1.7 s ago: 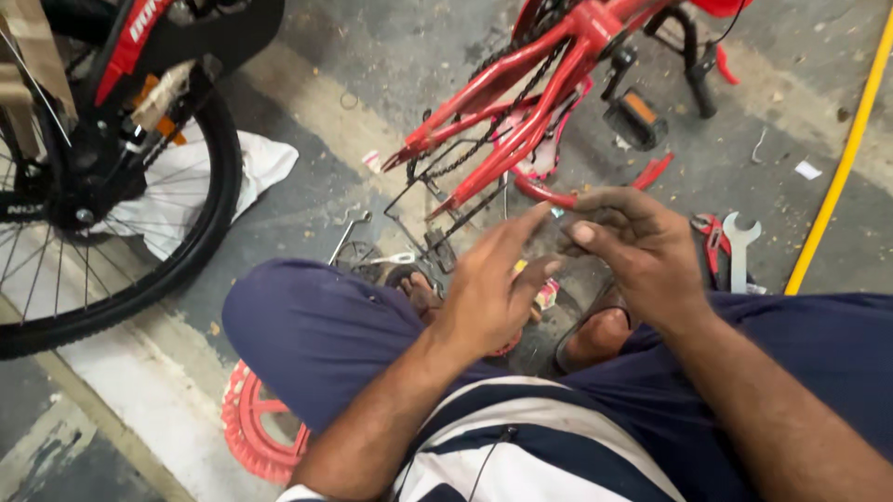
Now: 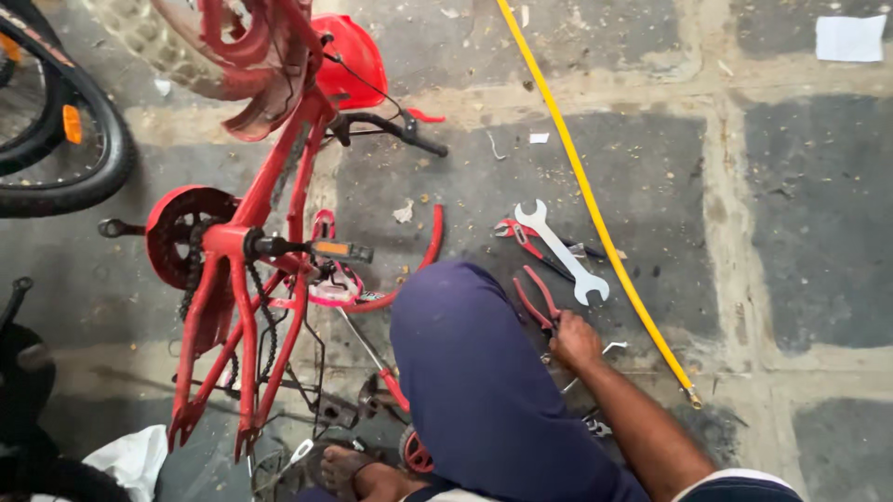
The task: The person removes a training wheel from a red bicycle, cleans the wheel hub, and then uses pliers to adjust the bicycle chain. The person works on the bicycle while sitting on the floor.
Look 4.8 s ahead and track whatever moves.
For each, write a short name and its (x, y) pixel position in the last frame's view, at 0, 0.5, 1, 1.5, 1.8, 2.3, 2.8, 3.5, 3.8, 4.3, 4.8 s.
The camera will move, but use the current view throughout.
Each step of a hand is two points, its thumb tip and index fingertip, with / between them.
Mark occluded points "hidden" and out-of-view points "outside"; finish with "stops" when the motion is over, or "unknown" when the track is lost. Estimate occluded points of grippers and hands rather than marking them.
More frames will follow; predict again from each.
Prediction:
red-handled combination pliers: (541, 307) (500, 316) (450, 327) (385, 341) (362, 363) (378, 367) (404, 368) (385, 368) (401, 327) (376, 361) (324, 388)
U-shaped wire mudguard stay: hidden hidden outside outside outside outside (243, 492) (252, 463) outside outside (175, 496)
left hand: (310, 430)/(297, 412) (227, 426)/(217, 409) (174, 449)/(169, 436) (214, 451)/(210, 436) (236, 445)/(240, 428) (231, 473)/(236, 449) (255, 474)/(242, 469) (243, 450)/(249, 448) outside (143, 493)/(145, 457) (217, 451)/outside

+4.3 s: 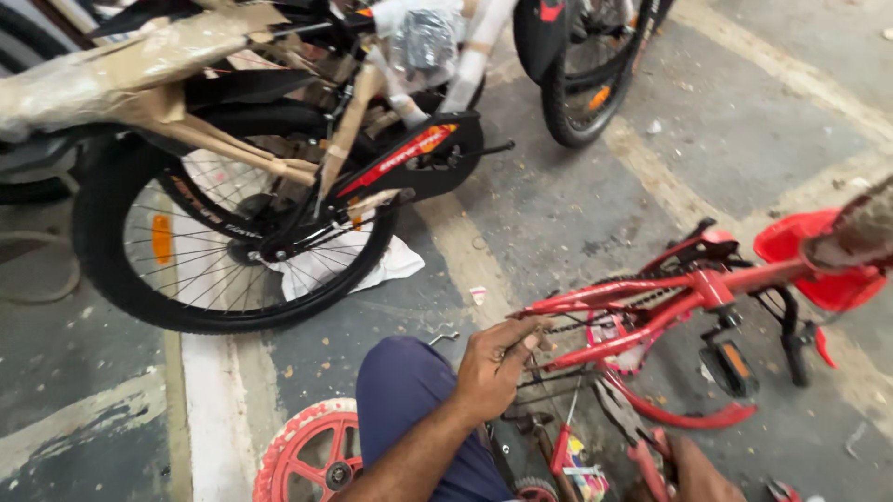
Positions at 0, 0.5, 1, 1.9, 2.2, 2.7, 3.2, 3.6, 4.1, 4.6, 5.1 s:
red-handled combination pliers: (636, 439) (612, 412) (613, 426) (613, 450) (613, 450) (613, 450) (613, 450) (613, 450) (613, 450) (613, 450) (592, 425)
U-shaped wire mudguard stay: (530, 376) (520, 353) (489, 345) (540, 370) (544, 372) (543, 376) (530, 358) (542, 364) (537, 375) (515, 364) (494, 313)
left hand: (532, 337)/(545, 320) (551, 361)/(485, 273) (476, 362)/(490, 261) (531, 341)/(551, 321) (533, 337)/(555, 323) (524, 334)/(552, 319) (503, 316)/(539, 307) (512, 315)/(544, 307) (521, 314)/(512, 289) (484, 287)/(506, 285) (478, 311)/(488, 313)
right hand: (635, 452)/(658, 411) (621, 457)/(645, 400) (550, 405)/(575, 348) (531, 428)/(552, 388) (530, 426)/(552, 391) (524, 436)/(550, 384) (525, 449)/(545, 387) (523, 441)/(551, 382) (539, 406)/(542, 387) (528, 416)/(527, 392) (582, 430)/(589, 414)

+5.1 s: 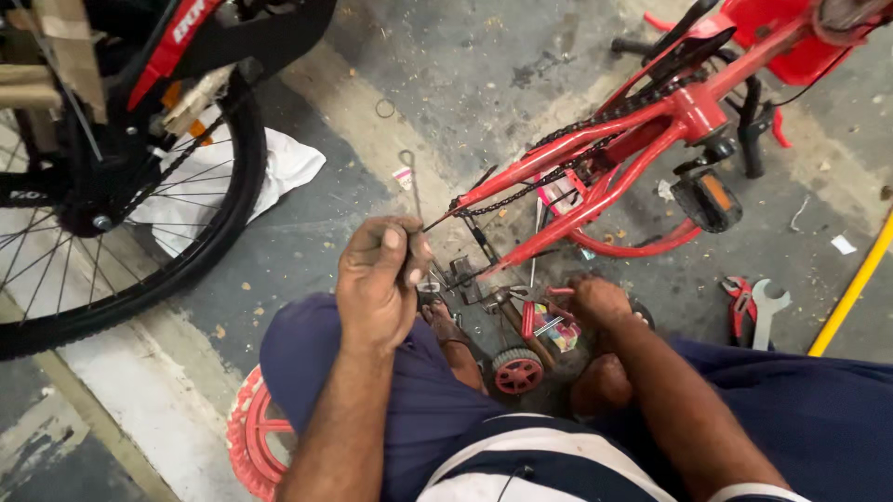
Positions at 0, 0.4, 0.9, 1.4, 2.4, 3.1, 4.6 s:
red-handled combination pliers: (561, 296) (530, 304) (561, 291) (538, 340) (544, 340) (549, 357) (548, 321)
U-shaped wire mudguard stay: (419, 230) (431, 214) (413, 224) (441, 222) (439, 236) (444, 234) (405, 242)
left hand: (396, 235)/(411, 232) (411, 218)/(433, 224) (451, 228)/(463, 231) (481, 254)/(488, 253) (493, 273)/(496, 278) (495, 269)/(503, 269) (494, 256)/(501, 249)
right hand: (551, 299)/(554, 280) (519, 310)/(527, 299) (567, 326)/(549, 289) (593, 360)/(533, 329) (555, 385)/(527, 353) (588, 395)/(534, 362) (571, 343)/(554, 310)

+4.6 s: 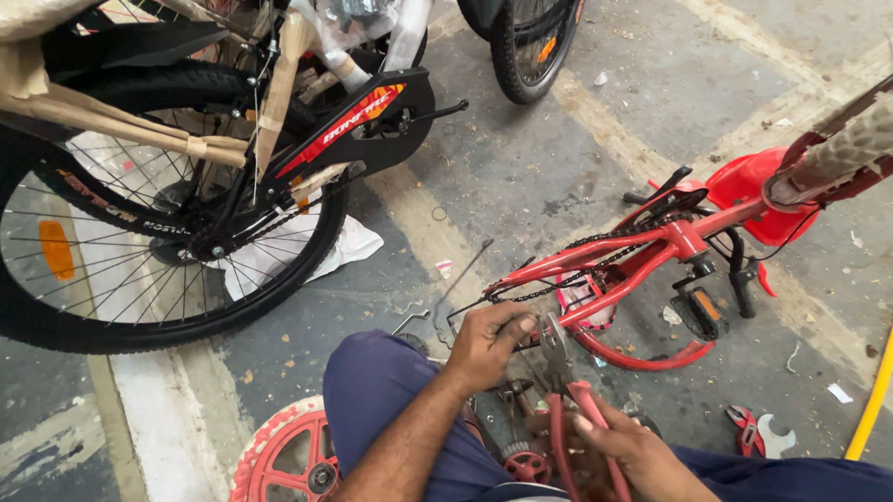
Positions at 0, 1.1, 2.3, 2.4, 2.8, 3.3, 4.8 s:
red-handled combination pliers: (567, 390) (568, 383) (618, 312) (593, 326) (581, 351) (594, 365) (615, 411)
U-shaped wire mudguard stay: (458, 300) (483, 298) (463, 324) (487, 326) (498, 332) (510, 343) (553, 387)
left hand: (528, 321)/(533, 319) (527, 319)/(533, 307) (451, 311)/(472, 304) (471, 323)/(489, 316) (505, 334)/(509, 324) (519, 345)/(525, 331) (595, 388)/(563, 373)
right hand: (585, 417)/(570, 392) (592, 414)/(556, 383) (622, 353)/(625, 321) (607, 371)/(609, 331) (592, 391)/(596, 347) (594, 406)/(608, 351) (616, 438)/(633, 417)

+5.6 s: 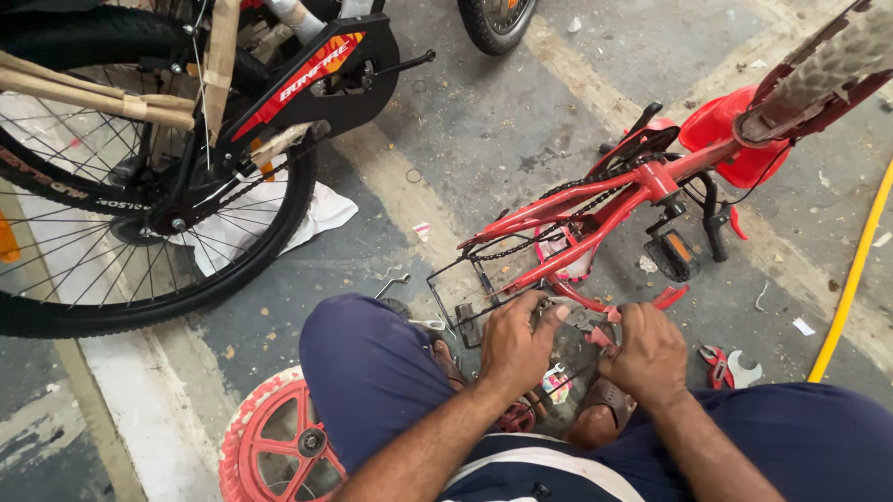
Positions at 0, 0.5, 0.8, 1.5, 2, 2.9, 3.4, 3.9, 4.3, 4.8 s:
red-handled combination pliers: (597, 332) (605, 317) (617, 314) (613, 345) (616, 343) (626, 334) (632, 326) (637, 333) (641, 330) (631, 342)
U-shaped wire mudguard stay: (544, 356) (543, 320) (541, 302) (545, 309) (546, 307) (540, 311) (540, 326) (543, 331) stops
left hand: (567, 307)/(546, 298) (553, 310)/(566, 301) (528, 304)/(541, 292) (539, 308)/(549, 296) (545, 307)/(550, 301) (538, 317)/(549, 306) (549, 329)/(552, 325) (557, 339)/(567, 326) (543, 321)/(564, 325) (537, 317)/(556, 338)
right hand: (607, 347)/(621, 318) (606, 339)/(617, 292) (610, 333)/(628, 298) (614, 373)/(619, 318) (612, 369)/(618, 314) (638, 373)/(637, 328) (683, 356)/(656, 323) (683, 346)/(679, 284) (683, 347)/(700, 303) (676, 368)/(685, 320)

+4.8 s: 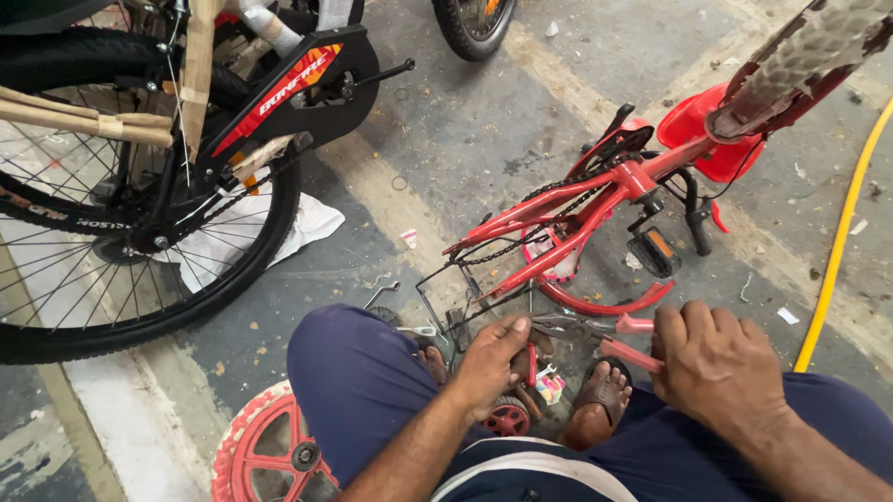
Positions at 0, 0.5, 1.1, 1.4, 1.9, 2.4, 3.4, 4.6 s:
red-handled combination pliers: (617, 339) (609, 331) (591, 349) (589, 366) (582, 371) (592, 373) (605, 401) (591, 336)
U-shaped wire mudguard stay: (527, 335) (519, 330) (520, 313) (488, 316) (435, 305) (452, 296) (481, 288) (516, 279)
left hand: (524, 319)/(544, 339) (529, 330)/(534, 318) (513, 316)/(519, 310) (516, 315)/(520, 306) (528, 325)/(528, 314) (549, 329)/(541, 301) (582, 362)/(589, 334) (522, 284)/(546, 263)
right hand: (661, 363)/(668, 315) (672, 341)/(665, 281) (595, 395)/(597, 377) (594, 411)/(585, 387) (590, 416)/(577, 386) (583, 445)/(580, 415) (577, 449)/(567, 411) (582, 379)/(595, 351)

